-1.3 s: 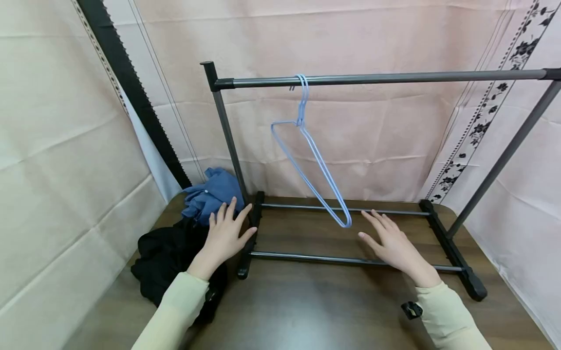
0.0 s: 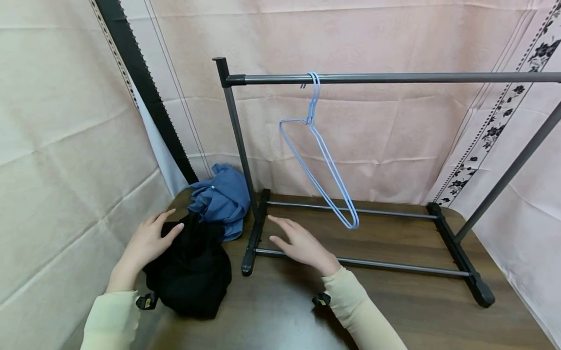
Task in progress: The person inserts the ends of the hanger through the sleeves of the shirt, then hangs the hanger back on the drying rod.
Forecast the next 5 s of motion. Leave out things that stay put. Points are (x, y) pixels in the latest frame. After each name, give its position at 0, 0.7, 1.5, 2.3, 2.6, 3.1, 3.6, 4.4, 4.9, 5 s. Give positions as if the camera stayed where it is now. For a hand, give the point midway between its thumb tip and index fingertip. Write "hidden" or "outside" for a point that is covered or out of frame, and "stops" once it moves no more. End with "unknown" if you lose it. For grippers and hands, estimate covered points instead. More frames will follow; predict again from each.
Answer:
black button-up shirt: (191, 269) (191, 269) (213, 267) (219, 269) (221, 271) (239, 265) (256, 251) (303, 250) (311, 252) (310, 252)
left hand: (177, 217) (180, 229) (184, 234) (184, 238) (187, 241) (199, 233) unknown
right hand: (267, 227) (228, 252) (208, 263) (212, 266) (215, 271) (221, 264) (248, 247) (309, 238) (321, 236) (326, 233)

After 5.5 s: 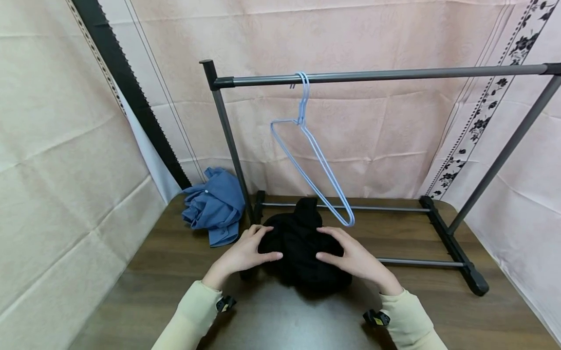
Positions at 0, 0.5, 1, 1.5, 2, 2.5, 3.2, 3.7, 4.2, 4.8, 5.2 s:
black button-up shirt: (302, 248) (300, 252) (305, 246) (297, 239) (285, 256) (292, 257) (299, 261) (292, 249) (296, 242) (294, 250) (297, 265)
left hand: (275, 240) (279, 246) (264, 232) (242, 212) (247, 219) (270, 229) (279, 255) (270, 223) (244, 202) (249, 215) (263, 243)
right hand: (316, 242) (312, 260) (339, 231) (362, 221) (354, 225) (339, 227) (319, 253) (349, 220) (381, 203) (379, 209) (378, 242)

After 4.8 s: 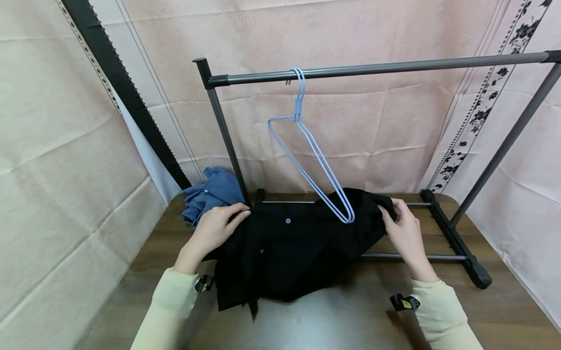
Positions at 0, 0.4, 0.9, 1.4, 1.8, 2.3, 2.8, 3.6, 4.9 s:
black button-up shirt: (294, 248) (297, 262) (301, 267) (300, 267) (299, 267) (300, 270) (301, 270) (294, 244) (290, 267)
left hand: (248, 214) (263, 242) (269, 260) (265, 231) (269, 241) (281, 245) (287, 248) (254, 209) (265, 229)
right hand: (379, 205) (378, 238) (379, 237) (367, 207) (339, 213) (330, 224) (328, 234) (352, 207) (386, 254)

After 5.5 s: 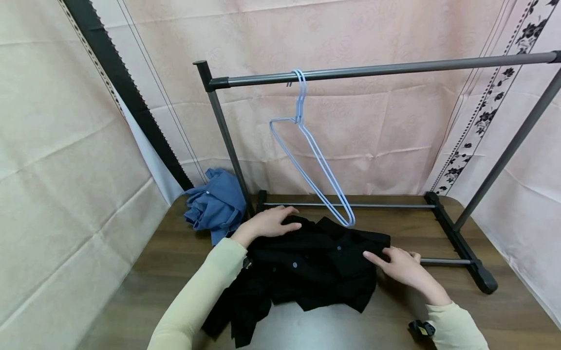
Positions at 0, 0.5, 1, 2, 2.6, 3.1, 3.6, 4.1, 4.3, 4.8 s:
black button-up shirt: (294, 268) (293, 270) (303, 259) (300, 267) (296, 278) stops
left hand: (298, 219) (302, 237) (303, 212) (265, 217) (241, 274) (246, 266) (278, 237) (280, 247) (277, 250) (268, 234)
right hand: (372, 257) (359, 257) (384, 214) (369, 233) (358, 279) (357, 260) (343, 242) (336, 256) (331, 257) (321, 240)

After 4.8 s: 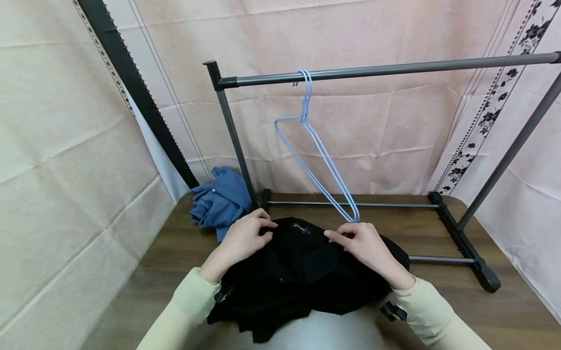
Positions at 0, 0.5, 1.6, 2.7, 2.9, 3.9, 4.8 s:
black button-up shirt: (302, 275) (301, 272) (301, 269) stops
left hand: (273, 231) (270, 219) (267, 221) (269, 219) (269, 217) (262, 214) (265, 212)
right hand: (326, 237) (319, 242) (327, 221) (334, 220) (330, 221) (343, 209) (344, 171)

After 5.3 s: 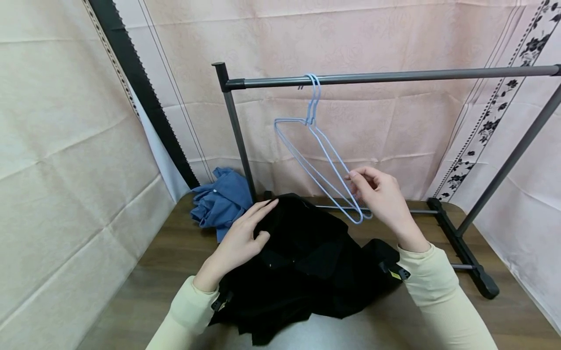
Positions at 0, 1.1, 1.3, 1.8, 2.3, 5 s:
light blue wire hanger: (324, 158) (324, 150) (334, 148) (363, 153) (388, 171) hidden
right hand: (347, 176) (364, 167) (377, 168) (404, 180) (437, 197) unknown

